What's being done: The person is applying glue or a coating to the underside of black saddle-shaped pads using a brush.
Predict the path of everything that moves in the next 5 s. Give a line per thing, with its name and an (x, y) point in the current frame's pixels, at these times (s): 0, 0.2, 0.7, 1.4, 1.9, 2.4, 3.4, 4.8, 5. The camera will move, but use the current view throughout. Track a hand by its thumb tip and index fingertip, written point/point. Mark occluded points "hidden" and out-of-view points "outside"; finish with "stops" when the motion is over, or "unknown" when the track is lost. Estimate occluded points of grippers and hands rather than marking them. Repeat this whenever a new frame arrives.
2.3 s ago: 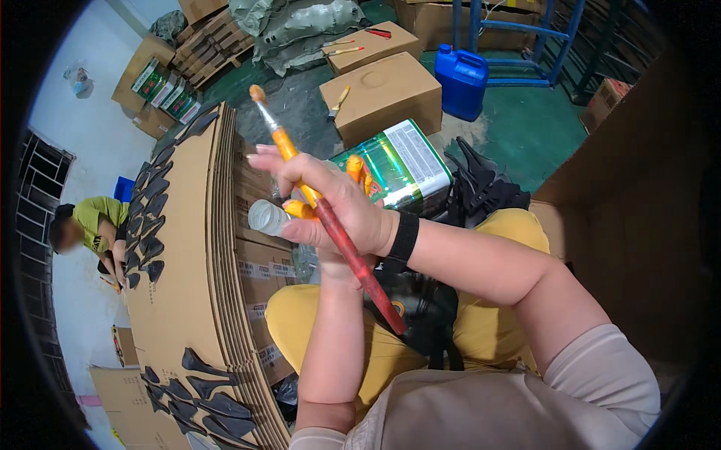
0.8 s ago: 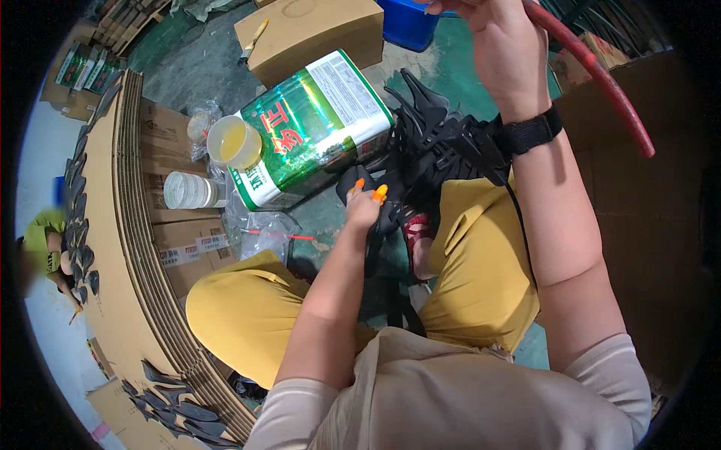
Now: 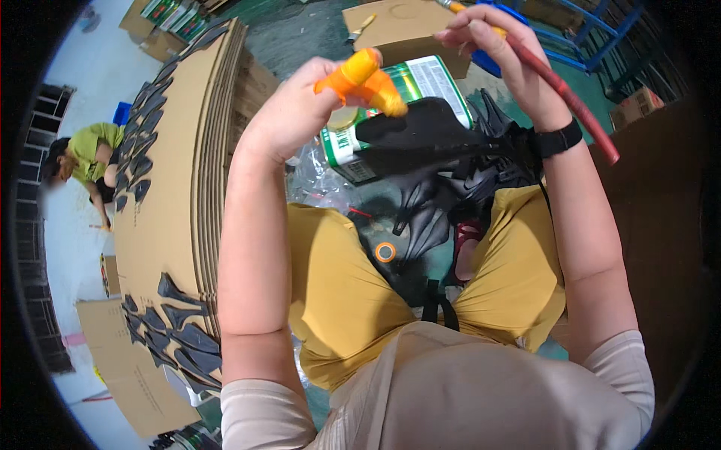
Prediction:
red and yellow long-handled brush: (535, 64) (497, 59) (514, 45) (520, 33) (466, 10) outside (407, 72) (387, 77) (435, 49)
pair of black saddle-shaped pads: (428, 133) (389, 210) (418, 211) (420, 188) (346, 41) (351, 15) (325, 50) (281, 75) (281, 72)
left hand: (361, 75)/(377, 88) (325, 46)/(378, 63) (406, 219)/(398, 214) (439, 167)/(431, 166) (403, 147)/(385, 132) (389, 153)/(375, 109) (316, 77)/(293, 56) (291, 70)/(283, 60) (313, 84)/(295, 62)
right hand: (475, 26)/(454, 30) (439, 31)/(420, 44) outside/(439, 22) outside/(468, 12) outside/(422, 14) outside (365, 53)/(388, 40) (334, 76)/(363, 51) (370, 32)/(382, 34)

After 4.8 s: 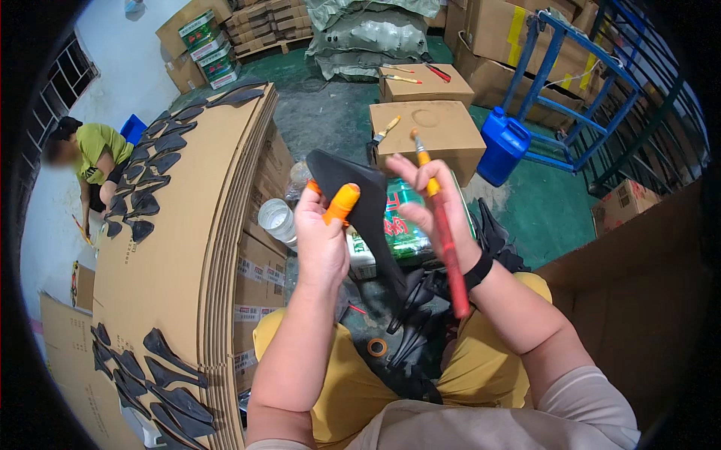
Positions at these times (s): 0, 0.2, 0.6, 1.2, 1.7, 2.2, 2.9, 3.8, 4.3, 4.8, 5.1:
red and yellow long-handled brush: (440, 219) (481, 199) (455, 217) (443, 148) (383, 163) (408, 144) (421, 129) (461, 124) (460, 125) (437, 130) (380, 165)
pair of black saddle-shaped pads: (360, 205) (358, 200) (392, 211) (311, 178) (303, 195) (302, 200) (316, 204) (323, 213) (334, 212) (319, 204) (307, 208)
left hand: (351, 187)/(340, 170) (368, 206)/(351, 175) (391, 230)/(383, 189) (310, 181)/(304, 162) (307, 200)/(305, 182) (308, 202)/(306, 187) (320, 203)/(318, 193) (322, 210)/(319, 190) (333, 213)/(329, 190) (316, 193)/(313, 176) (298, 186)/(301, 179)
right hand: (396, 210)/(421, 188) (432, 173)/(438, 173) (411, 202)/(409, 185) (422, 128)/(393, 150) (360, 184)/(369, 187) (376, 160)/(380, 164) (378, 144)/(376, 151) (426, 110)/(410, 129) (420, 121)/(412, 137) (397, 130)/(392, 140) (357, 186)/(367, 187)

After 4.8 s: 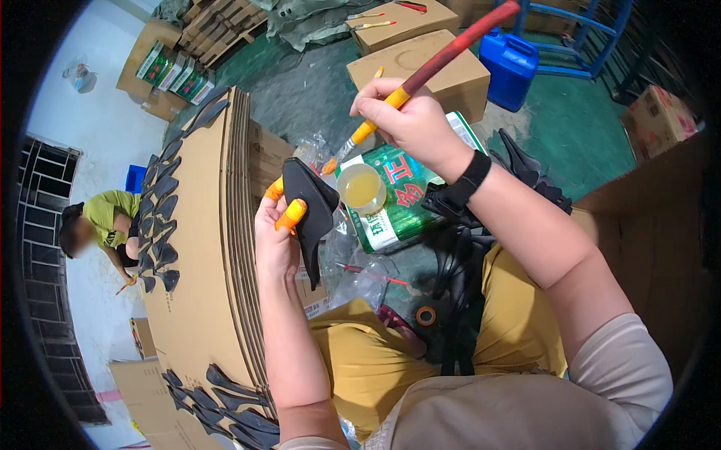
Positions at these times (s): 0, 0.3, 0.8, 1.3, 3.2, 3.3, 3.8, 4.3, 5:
red and yellow long-handled brush: (411, 87) (369, 138) (396, 99) (425, 78) (373, 126) (367, 137) (403, 79) (403, 84) (405, 98)
pair of black saddle-shaped pads: (310, 211) (302, 215) (308, 208) (331, 201) (297, 207) (296, 206) (313, 196) (316, 197) (311, 182)
left hand: (301, 202)/(293, 183) (284, 198)/(287, 186) (285, 192)/(292, 178) (312, 185)/(319, 169) (268, 187)/(279, 178) (269, 186)/(280, 177) (282, 177)/(299, 169) (291, 177)/(303, 168) (275, 162)/(286, 149)
right hand: (359, 104)/(360, 117) (349, 169)/(362, 165) (367, 125)/(369, 135) (368, 87)/(368, 110) (349, 160)/(362, 156) (351, 169)/(361, 161) (362, 92)/(362, 112) (357, 103)/(359, 122) (353, 120)/(354, 133)

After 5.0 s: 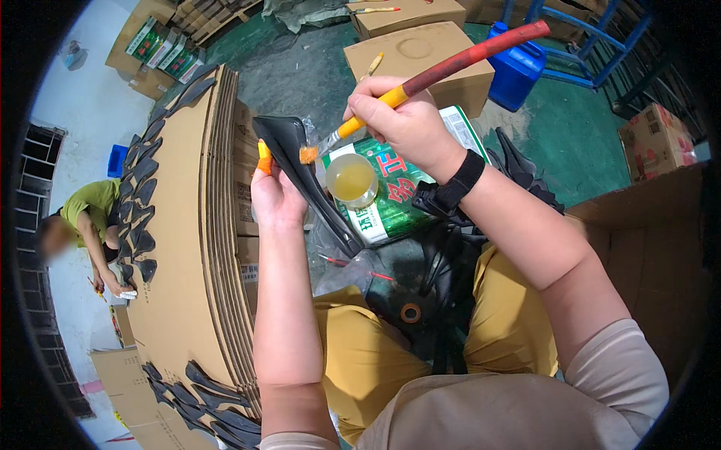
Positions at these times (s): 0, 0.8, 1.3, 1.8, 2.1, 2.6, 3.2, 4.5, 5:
red and yellow long-handled brush: (415, 87) (419, 96) (409, 107) (431, 98) (426, 122) (424, 123) (383, 131) (477, 69) (461, 78)
pair of black saddle-shaped pads: (299, 171) (284, 170) (262, 173) (242, 183) (244, 182) (246, 183) (226, 164) (291, 131) (273, 130)
left hand: (261, 148)/(274, 133) (251, 149)/(254, 133) (222, 155)/(226, 141) (202, 189)/(206, 180) (205, 191)/(208, 180) (206, 189)/(210, 178) (190, 185)/(191, 167) (289, 155)/(262, 129) (261, 159)/(240, 137)
right hand: (354, 106)/(353, 121) (365, 115)/(366, 134) (367, 121)/(366, 140) (388, 108)/(379, 118) (381, 150)/(370, 149) (378, 148)/(371, 151) (355, 155)/(363, 154) (418, 67)/(412, 89) (406, 72)/(396, 92)

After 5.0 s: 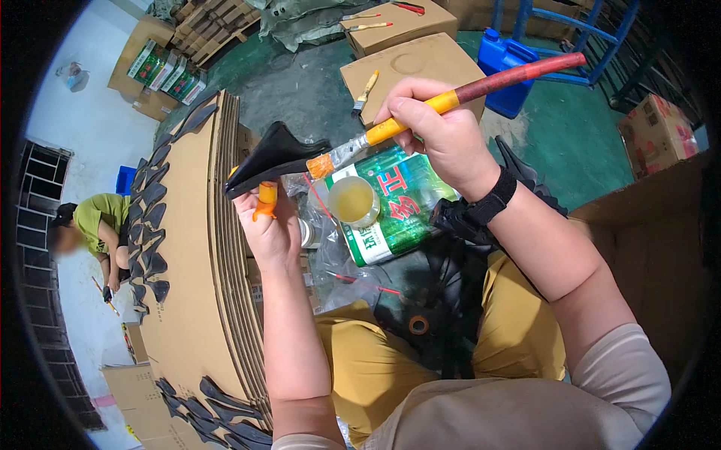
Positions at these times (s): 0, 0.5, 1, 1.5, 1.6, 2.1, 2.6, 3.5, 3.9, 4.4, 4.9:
red and yellow long-handled brush: (445, 102) (435, 105) (418, 111) (442, 109) (445, 109) (428, 114) (442, 106) (333, 196) (321, 204) (319, 190) (306, 224)
pair of black saddle-shaped pads: (274, 160) (261, 166) (260, 168) (248, 171) (247, 174) (247, 178) (246, 181) (291, 172) (287, 178) (297, 159) (301, 248)
left hand: (263, 188)/(242, 168) (224, 207)/(232, 183) (227, 206)/(232, 186) (214, 209)/(214, 192) (212, 210)/(214, 193) (213, 212)/(216, 200) (215, 217)/(218, 203) (312, 183)/(285, 181) (309, 188)/(275, 186) (308, 203)/(273, 184) (277, 252)/(210, 200)
right hand: (392, 102)/(384, 121) (387, 100)/(378, 118) (379, 104)/(366, 124) (396, 105)/(387, 121) (397, 104)/(390, 120) (380, 113)/(372, 127) (397, 104)/(390, 114) (303, 187)/(326, 161) (292, 200)/(318, 165) (304, 178)/(325, 148) (296, 237)/(291, 192)

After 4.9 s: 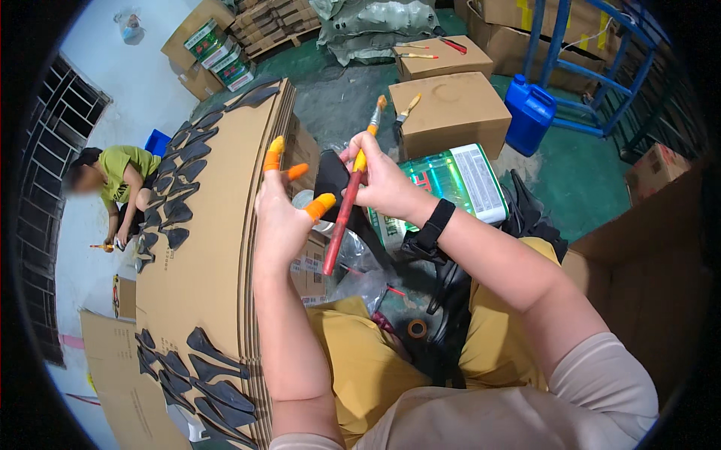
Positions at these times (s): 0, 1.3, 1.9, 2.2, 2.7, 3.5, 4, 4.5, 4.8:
red and yellow long-handled brush: (354, 186) (413, 141) (448, 100) (463, 98) (475, 104) (480, 101) (467, 105) (458, 101) (445, 118)
pair of black saddle-shaped pads: (345, 205) (321, 165) (356, 157) (354, 156) (341, 155) (333, 158) (318, 162) (309, 166) (307, 170)
left hand: (326, 201)/(283, 142) (311, 179)/(296, 158) (348, 171)/(333, 147) (347, 169)/(334, 145) (327, 170)/(312, 146) (317, 174)/(301, 148) (301, 176)/(283, 156) (284, 176)/(278, 160) (283, 177)/(280, 164)
right hand: (342, 196)/(350, 157) (393, 164)/(401, 164) (417, 98)/(410, 114) (430, 96)/(424, 110) (442, 102)/(439, 114) (446, 99)/(441, 113) (425, 108)/(424, 119) (422, 96)/(418, 112) (398, 124)/(399, 131)

